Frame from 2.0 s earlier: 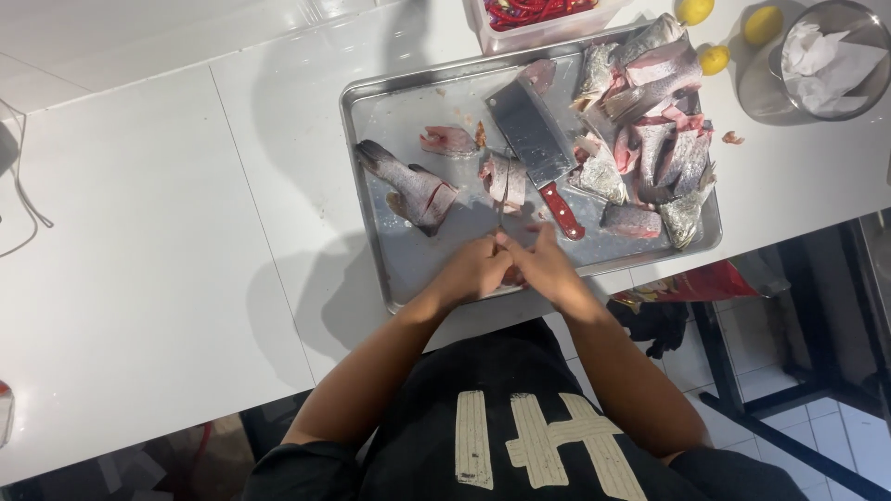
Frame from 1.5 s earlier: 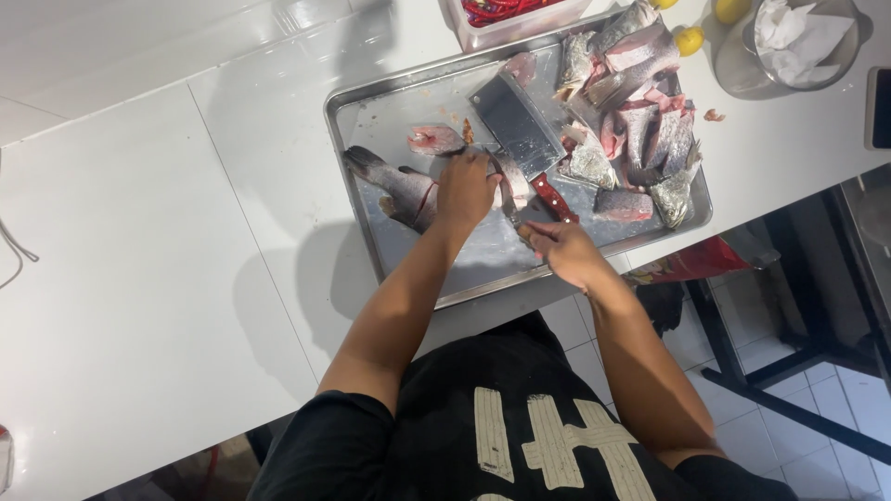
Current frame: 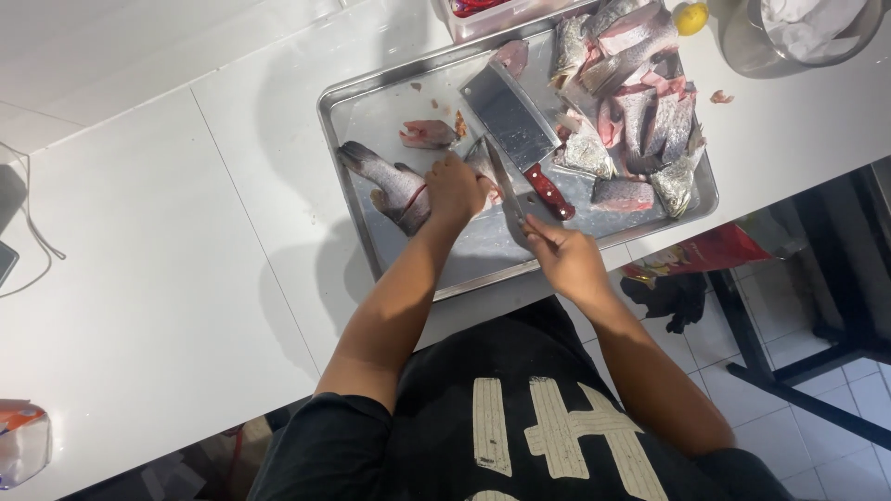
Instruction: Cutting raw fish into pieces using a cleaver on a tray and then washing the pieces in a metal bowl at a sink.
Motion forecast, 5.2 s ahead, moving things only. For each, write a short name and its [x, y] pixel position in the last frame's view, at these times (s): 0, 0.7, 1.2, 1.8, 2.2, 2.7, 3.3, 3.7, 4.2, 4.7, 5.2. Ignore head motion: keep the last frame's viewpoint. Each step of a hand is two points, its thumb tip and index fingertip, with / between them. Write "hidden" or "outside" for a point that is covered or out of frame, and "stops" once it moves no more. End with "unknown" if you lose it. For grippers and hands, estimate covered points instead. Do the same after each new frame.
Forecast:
knife with wooden handle: [508, 199] [522, 221] stops
thick silver-skinned fish steak: [483, 170] [482, 189] [474, 207] [471, 202] [473, 205] [473, 203] [474, 183] [479, 219] [474, 252] [488, 186] [497, 141]
fish steak with fin: hidden hidden hidden hidden hidden hidden hidden hidden [520, 273] [522, 245] [563, 69]
left hand: [483, 178]/[457, 169] [478, 199]/[466, 181] [462, 220]/[458, 185] [461, 199]/[473, 178] [459, 206]/[471, 187] [465, 207]/[472, 201] [460, 193]/[454, 190] [466, 232]/[463, 230] [478, 255]/[465, 249] [473, 233]/[461, 242] [504, 146]/[488, 142]
right hand: [529, 237]/[524, 218] [551, 193]/[556, 173] [456, 208]/[481, 204] [467, 198]/[470, 187] [473, 201]/[468, 186] [483, 205]/[466, 190] [485, 201]/[470, 184] [479, 235]/[480, 237] [489, 270]/[504, 283] [499, 260]/[484, 256] [552, 85]/[570, 75]

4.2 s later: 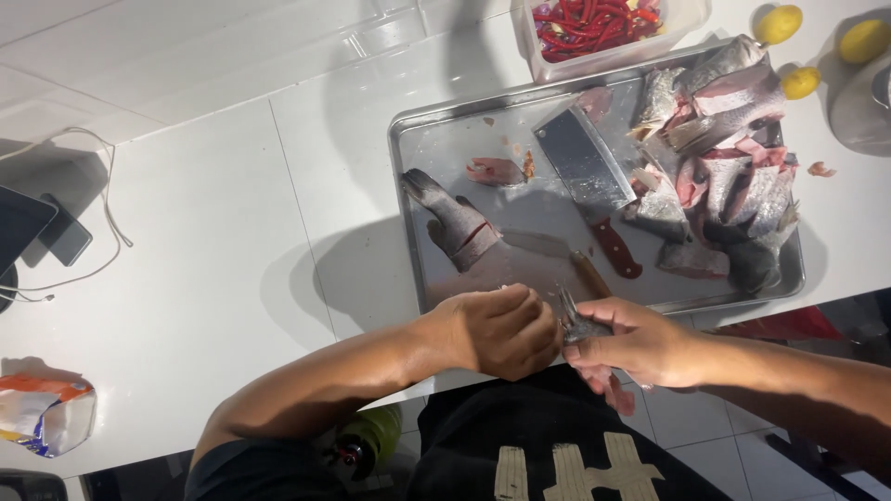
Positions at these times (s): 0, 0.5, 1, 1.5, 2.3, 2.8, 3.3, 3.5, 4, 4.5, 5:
knife with wooden handle: [564, 253] [564, 253] [564, 253] [557, 247] [561, 264] [549, 270] [502, 251] [488, 236] [475, 224] [468, 218] [454, 197]
scored fish tail section: [452, 221] [452, 221] [452, 221] [456, 228] [496, 245] [481, 249] [473, 227] [466, 227] [457, 233] [452, 234] [449, 246]
thick silver-skinned fish steak: [550, 327] [563, 250] [573, 195] [552, 198] stops
fish steak with fin: [590, 348] [598, 321] [654, 127] [628, 145] stops
left hand: [562, 341]/[545, 328] [550, 305]/[535, 311] [584, 204]/[567, 197] [452, 245]/[466, 211] [499, 268]/[490, 239] [497, 263]/[486, 259] [467, 240]/[447, 243] [463, 227]/[432, 192] [480, 212]/[459, 199] [487, 213]/[464, 202] [488, 206]/[470, 205]
right hand: [562, 347]/[574, 361] [576, 339]/[558, 331] [642, 145]/[664, 136] [565, 281]/[590, 266] [562, 292]/[578, 268] [543, 311]/[567, 261] [528, 305]/[517, 264] [511, 292]/[499, 252] [512, 284]/[501, 249] [509, 270]/[498, 237] [500, 243]/[484, 207]

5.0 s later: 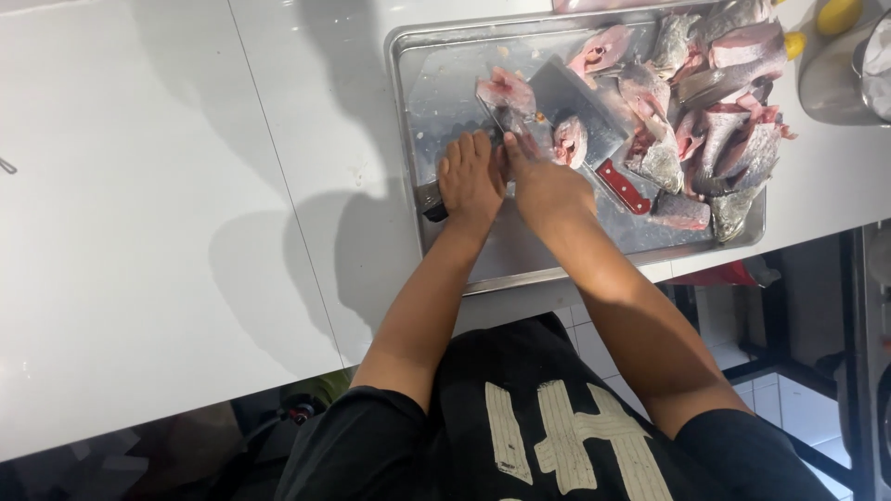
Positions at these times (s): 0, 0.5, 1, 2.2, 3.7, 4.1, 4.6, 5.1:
knife with wooden handle: [501, 128] [529, 175] [541, 181] hidden hidden hidden hidden hidden
scored fish tail section: [466, 188] [477, 179] [516, 184] hidden hidden hidden hidden hidden
left hand: [506, 146]/[482, 144] [505, 147]/[482, 144] [520, 163]/[489, 151] [567, 216]/[573, 171] outside outside outside/[882, 404] outside/[885, 429]
right hand: [539, 184]/[516, 144] [559, 222]/[539, 182] [585, 245]/[558, 211] [695, 221]/[695, 204] outside outside outside outside

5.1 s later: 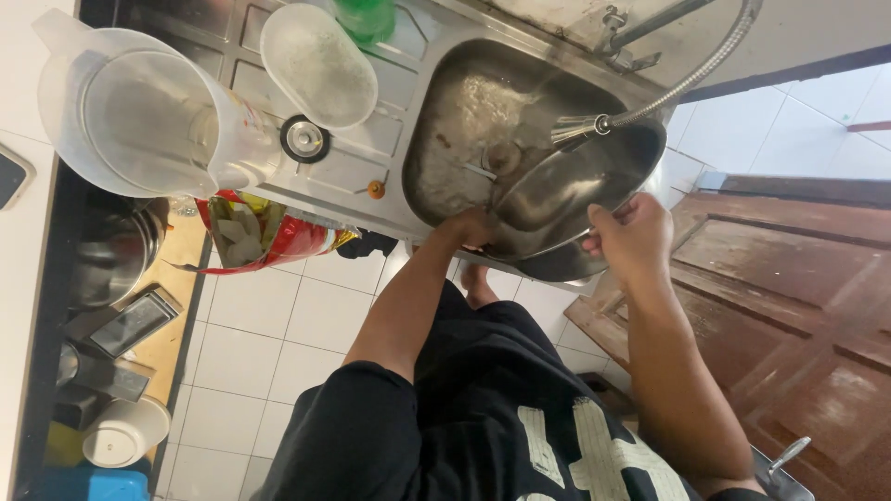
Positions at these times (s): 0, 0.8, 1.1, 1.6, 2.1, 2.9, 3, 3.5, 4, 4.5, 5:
large steel bowl: [578, 195] [591, 287] [658, 372] [538, 473] outside outside outside outside outside outside outside
left hand: [502, 237]/[491, 240] [500, 261]/[495, 264] [519, 283]/[508, 272] [450, 429]/[415, 430] outside outside outside outside outside outside outside
right hand: [599, 209]/[609, 217] [624, 245]/[648, 252] [688, 341]/[700, 335] [617, 338]/[623, 335] outside outside outside outside outside outside outside

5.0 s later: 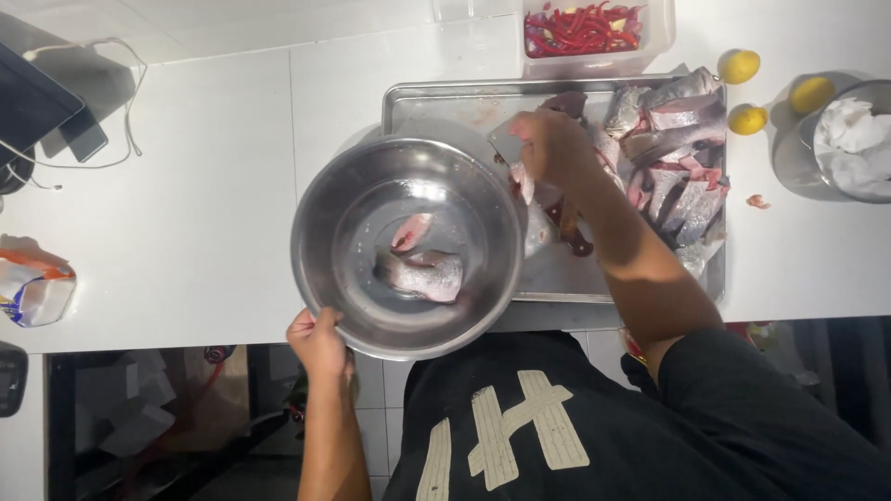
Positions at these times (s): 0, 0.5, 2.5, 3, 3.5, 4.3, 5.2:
large steel bowl: [406, 248] [413, 247] hidden hidden [451, 198] [461, 193] [455, 205]
thick silver-skinned fish steak: hidden [529, 167] [501, 186] stops
round pink fish steak: hidden hidden hidden hidden hidden [692, 171] [410, 210]
right hand: [516, 151]/[502, 136] [523, 179]/[524, 156] outside outside outside [687, 201]/[711, 177] [573, 154]/[591, 124]

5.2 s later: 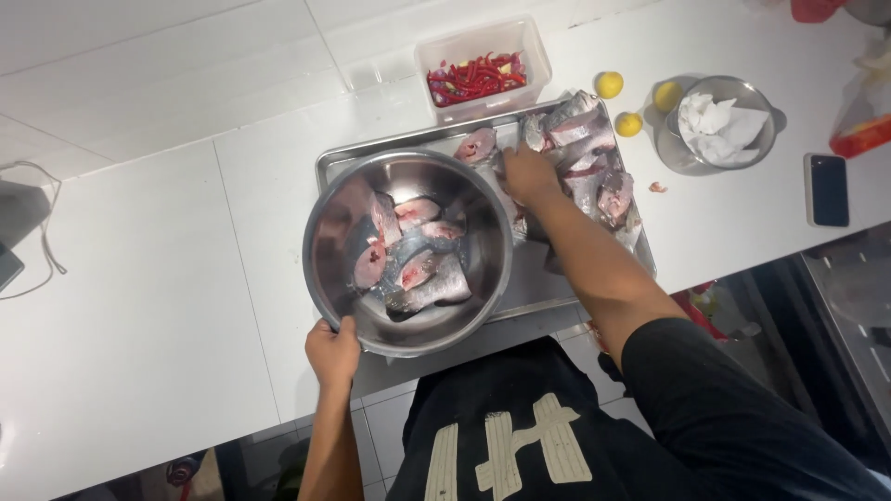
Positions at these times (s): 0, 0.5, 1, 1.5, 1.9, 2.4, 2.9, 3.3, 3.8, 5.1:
wide pink fish steak: [476, 145] [435, 230] [398, 273] [398, 273] [398, 273] [398, 273] [398, 273] [398, 273] [398, 273] hidden
fish steak with fin: [507, 173] [498, 168] [491, 165] [508, 156] [434, 245] stops
long silver fish piece: [574, 132] [574, 132] [574, 132] [574, 132] [572, 143] [569, 156] [542, 153] [412, 302] stops
gray fish tail piece: hidden hidden hidden [590, 201] [590, 201] [590, 201] [590, 201] [586, 194] [582, 187] [398, 268]
right hand: [500, 184]/[508, 156] [457, 182]/[445, 146] [475, 163]/[475, 159] [505, 139]/[501, 149] [535, 142]/[531, 94] [589, 171]/[570, 138] [558, 175]/[544, 149] [531, 175]/[545, 139] [567, 200]/[611, 151] [585, 193]/[630, 178]

